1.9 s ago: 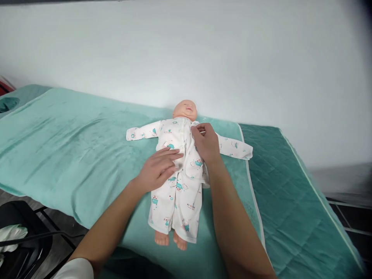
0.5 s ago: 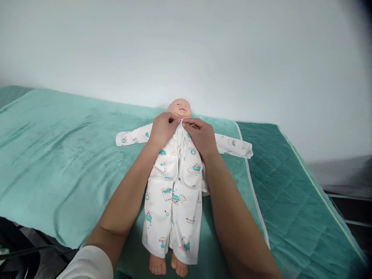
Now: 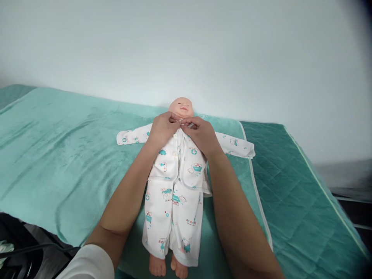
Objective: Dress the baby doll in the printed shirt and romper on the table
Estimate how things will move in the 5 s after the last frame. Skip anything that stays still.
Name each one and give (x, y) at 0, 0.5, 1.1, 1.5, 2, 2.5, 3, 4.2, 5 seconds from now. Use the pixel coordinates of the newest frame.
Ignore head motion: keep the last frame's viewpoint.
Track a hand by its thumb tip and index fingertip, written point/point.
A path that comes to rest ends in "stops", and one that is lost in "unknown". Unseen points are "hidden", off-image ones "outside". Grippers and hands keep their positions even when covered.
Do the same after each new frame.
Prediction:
right hand: (182, 126)/(179, 124) (185, 125)/(181, 124) (190, 127)/(184, 127) (193, 129)/(182, 129) (188, 126)/(182, 126) (185, 128)/(183, 125) (186, 128)/(183, 125) (192, 130)/(180, 129) (181, 138)/(179, 129)

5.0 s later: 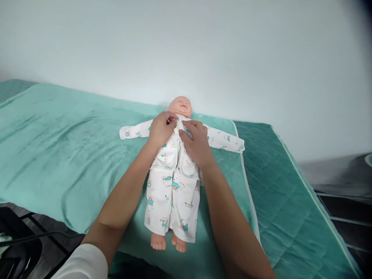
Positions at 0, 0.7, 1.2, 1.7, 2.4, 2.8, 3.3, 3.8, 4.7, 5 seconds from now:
left hand: (175, 122)/(178, 121) (179, 131)/(177, 133) (181, 131)/(181, 135) (184, 134)/(183, 131) (176, 138)/(177, 133) (178, 151)/(173, 152) (186, 147)/(178, 148) (185, 149)/(178, 150) (176, 155)/(177, 152) (174, 155)/(177, 148)
right hand: (181, 131)/(179, 124) (188, 136)/(187, 138) (183, 137)/(183, 134) (179, 142)/(183, 135) (179, 146)/(182, 136) (182, 151)/(192, 162) (183, 144)/(185, 157) (183, 143)/(183, 156) (180, 151)/(182, 151) (181, 150)/(183, 149)

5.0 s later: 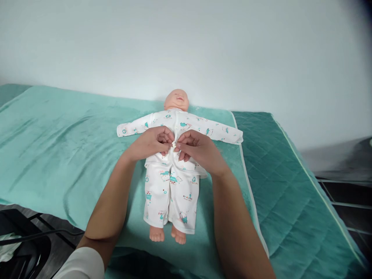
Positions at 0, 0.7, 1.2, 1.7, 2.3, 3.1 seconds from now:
left hand: (169, 149)/(173, 143) (164, 134)/(167, 138) (136, 132)/(136, 118) (123, 130)/(121, 116) (144, 132)/(151, 123) (145, 169)/(146, 171)
right hand: (176, 144)/(179, 143) (184, 134)/(186, 123) (208, 130)/(213, 122) (214, 134)/(217, 126) (166, 165)/(161, 169) (176, 179)/(171, 178)

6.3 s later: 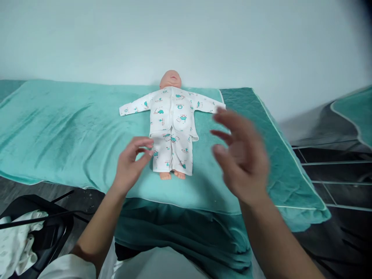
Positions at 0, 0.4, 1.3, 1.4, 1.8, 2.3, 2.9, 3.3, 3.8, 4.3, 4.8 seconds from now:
left hand: (152, 154)/(153, 144) (156, 172)/(157, 168) (152, 175)/(154, 175) (152, 176)/(155, 174) (171, 168)/(174, 166) (180, 171)/(179, 167) (171, 178)/(173, 174) (168, 178)/(167, 170) (163, 180)/(166, 176) (146, 137)/(147, 132) (148, 119)/(147, 116)
right hand: (204, 151)/(206, 124) (176, 170)/(173, 170) (171, 173)/(169, 176) (172, 174)/(170, 176) (188, 172)/(184, 169) (186, 172)/(188, 174) (189, 180)/(188, 180) (176, 176)/(172, 171) (171, 178)/(166, 177) (177, 155)/(175, 140) (178, 145)/(171, 135)

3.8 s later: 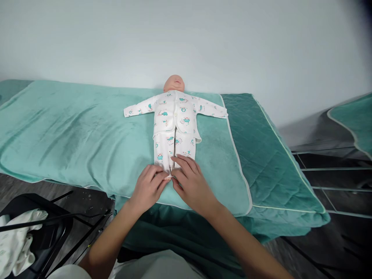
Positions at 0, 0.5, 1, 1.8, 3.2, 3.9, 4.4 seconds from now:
left hand: (167, 180)/(170, 176) (151, 137)/(152, 133) (152, 120)/(151, 117) (160, 107)/(163, 109) (158, 108)/(162, 108) (158, 108)/(161, 109) (158, 110)/(159, 109)
right hand: (175, 178)/(170, 177) (181, 155)/(180, 141) (182, 146)/(175, 136) unknown

